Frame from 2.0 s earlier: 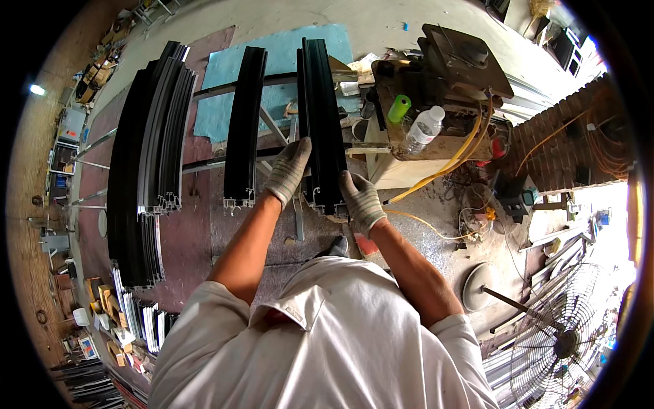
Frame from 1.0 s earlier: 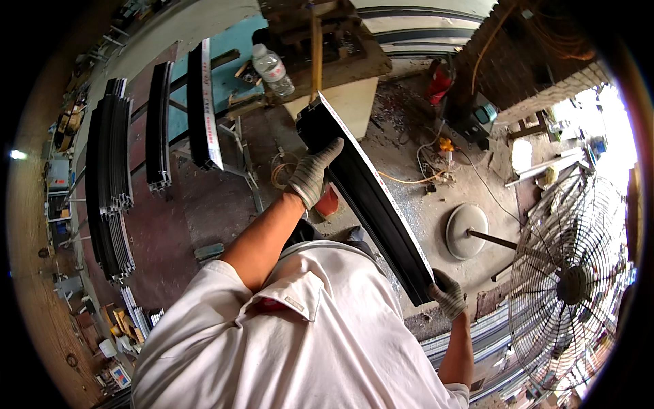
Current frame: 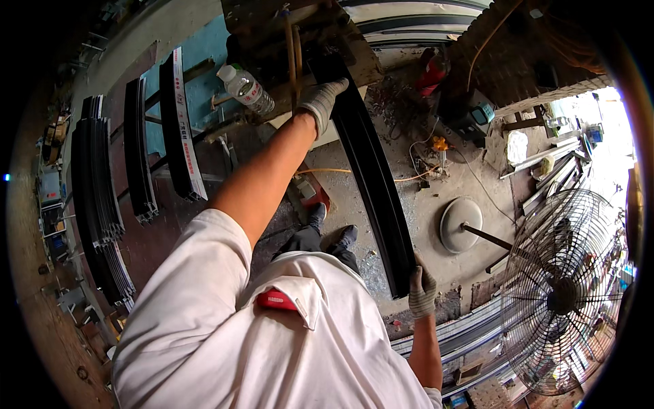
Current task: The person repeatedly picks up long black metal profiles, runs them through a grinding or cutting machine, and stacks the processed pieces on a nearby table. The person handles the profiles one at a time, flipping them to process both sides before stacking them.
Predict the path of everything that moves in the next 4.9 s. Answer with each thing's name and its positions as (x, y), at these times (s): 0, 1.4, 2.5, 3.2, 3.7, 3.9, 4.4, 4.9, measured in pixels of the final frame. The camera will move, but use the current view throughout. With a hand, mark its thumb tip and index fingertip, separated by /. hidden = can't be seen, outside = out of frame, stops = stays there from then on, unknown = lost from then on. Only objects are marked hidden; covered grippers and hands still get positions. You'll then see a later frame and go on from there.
long black metal profile: (372, 172) (367, 158) (366, 155) (357, 153) (400, 238) (410, 244) (410, 265) (400, 240)
left hand: (345, 79)/(334, 84) (343, 72)/(325, 79) (343, 74)/(325, 89) (338, 91)/(333, 96) (389, 198)/(381, 206) (366, 217)/(359, 216) (356, 237)/(348, 230) (394, 259)/(419, 239)
right hand: (418, 268)/(415, 255) (416, 261)/(413, 251) (415, 256)/(411, 248) (392, 233)/(389, 228) (420, 292)/(413, 302) (419, 274)/(428, 282) (421, 281)/(426, 291) (412, 274)/(427, 276)

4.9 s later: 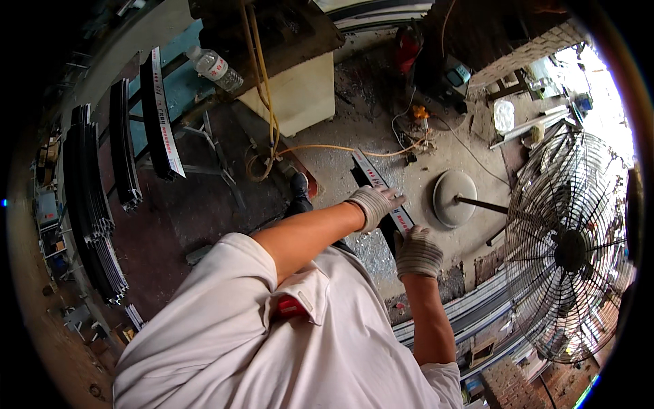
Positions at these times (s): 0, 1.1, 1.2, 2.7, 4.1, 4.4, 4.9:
long black metal profile: (382, 199) (352, 128) (351, 128) (346, 104) (346, 109) (341, 107) (364, 156)
left hand: (379, 221)/(403, 197) (328, 79)/(327, 94) (326, 76)/(326, 93) (322, 51)/(320, 75) (323, 63)/(314, 75) (325, 64)/(318, 75) (356, 136)/(354, 131)
right hand: (399, 233)/(416, 235) (393, 223)/(397, 212) (392, 222)/(396, 211) (404, 196)/(405, 189) (391, 195)/(392, 187) (382, 192)/(381, 190) (411, 245)/(409, 238)

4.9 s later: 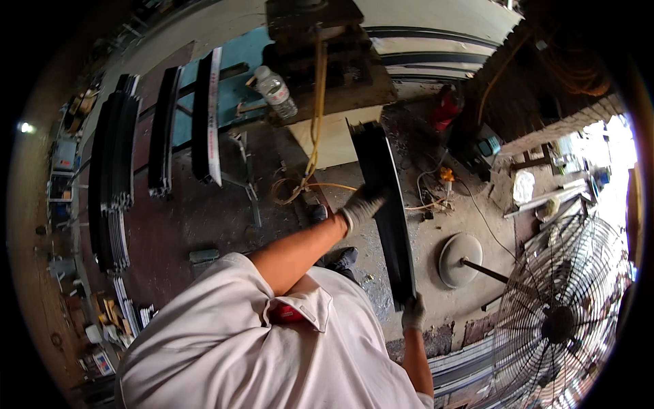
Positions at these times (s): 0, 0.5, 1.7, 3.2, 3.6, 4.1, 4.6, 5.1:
long black metal profile: (389, 210) (338, 187) (155, 135) hidden hidden hidden hidden hidden
long black metal profile: (205, 117) (205, 117) (205, 117) (260, 162) (344, 233) (384, 207) (379, 179) (376, 178)
left hand: (389, 192)/(387, 186) (332, 190)/(337, 178) (156, 132)/(158, 135) (231, 152)/(247, 156) (313, 193)/(318, 190) (375, 148)/(369, 152) (367, 112)/(359, 124) (369, 109)/(353, 121)
right hand: (411, 298)/(411, 291) (408, 282)/(413, 271) (231, 183)/(239, 180) (310, 213)/(315, 206) (402, 301)/(404, 291) (413, 297)/(415, 285) (412, 271)/(412, 260) (414, 269)/(411, 262)

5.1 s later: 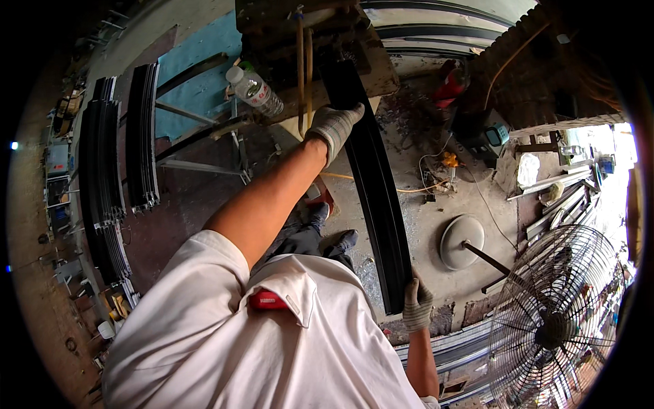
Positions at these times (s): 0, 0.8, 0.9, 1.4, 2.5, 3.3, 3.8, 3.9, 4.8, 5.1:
long black metal profile: (375, 182) (371, 177) (371, 176) (371, 172) (364, 162) (372, 210) (405, 256) (408, 263) (398, 247) (426, 256)
left hand: (366, 104)/(348, 116) (358, 91)/(342, 98) (361, 92)/(343, 101) (362, 98)/(348, 109) (360, 102)/(343, 105) (376, 163)/(358, 163) (372, 242)/(364, 229) (366, 247)/(359, 234) (400, 275)/(417, 264) (421, 252)/(425, 245)
right hand: (413, 279)/(410, 269) (407, 270)/(406, 258) (407, 271)/(406, 259) (406, 274)/(407, 263) (393, 245)/(389, 240) (395, 284)/(390, 286) (408, 291)/(415, 298) (410, 292)/(419, 297) (408, 299)/(426, 293) (382, 312)/(403, 295)

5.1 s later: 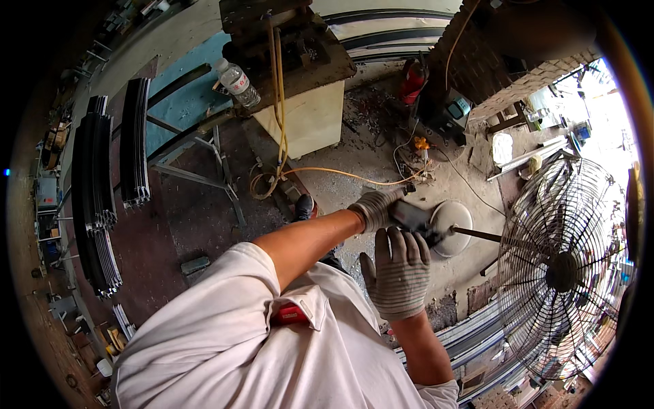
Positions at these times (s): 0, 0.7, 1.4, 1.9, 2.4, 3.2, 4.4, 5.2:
long black metal profile: (411, 217) (356, 147) (357, 141) (358, 135) (356, 135) (354, 129) (343, 135) (335, 182)
left hand: (403, 207)/(406, 202) (338, 100)/(339, 113) (338, 89)/(335, 109) (334, 81)/(331, 99) (334, 83)/(327, 104) (337, 85)/(333, 102) (336, 93)/(339, 98) (326, 173)/(329, 163)
right hand: (373, 257)/(390, 229) (391, 238)/(395, 230) (399, 232)/(402, 220) (403, 221)/(406, 208) (402, 218)/(404, 207) (404, 220)/(407, 216) (376, 214)/(376, 214) (406, 260)/(406, 253)

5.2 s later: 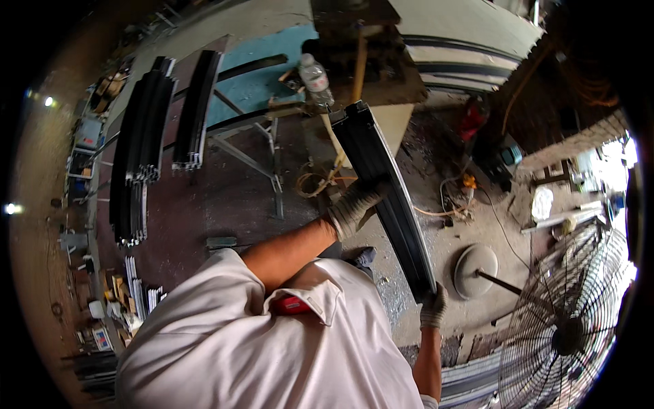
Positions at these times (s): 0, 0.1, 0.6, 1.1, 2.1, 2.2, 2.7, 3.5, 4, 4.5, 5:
long black metal profile: (388, 199) (374, 191) (284, 134) (201, 102) (206, 117) (205, 117) (208, 115) (204, 106) (202, 103) (205, 103) (202, 117)
left hand: (387, 188)/(391, 179) (364, 176)/(369, 170) (305, 161)/(309, 159) (201, 106)/(198, 109) (196, 107)/(205, 114) (195, 107)/(203, 112) (201, 105)/(207, 111) (198, 107)/(203, 114) (192, 86)/(208, 96) (191, 85)/(209, 91) (184, 110)/(199, 106)
right hand: (431, 290)/(433, 283) (431, 282)/(435, 273) (343, 190)/(348, 184) (289, 168)/(292, 160) (326, 207)/(331, 211) (326, 208)/(331, 212) (321, 200)/(327, 205) (206, 146)/(222, 139) (194, 146)/(215, 137) (201, 147)/(221, 130) (238, 158)/(244, 130)

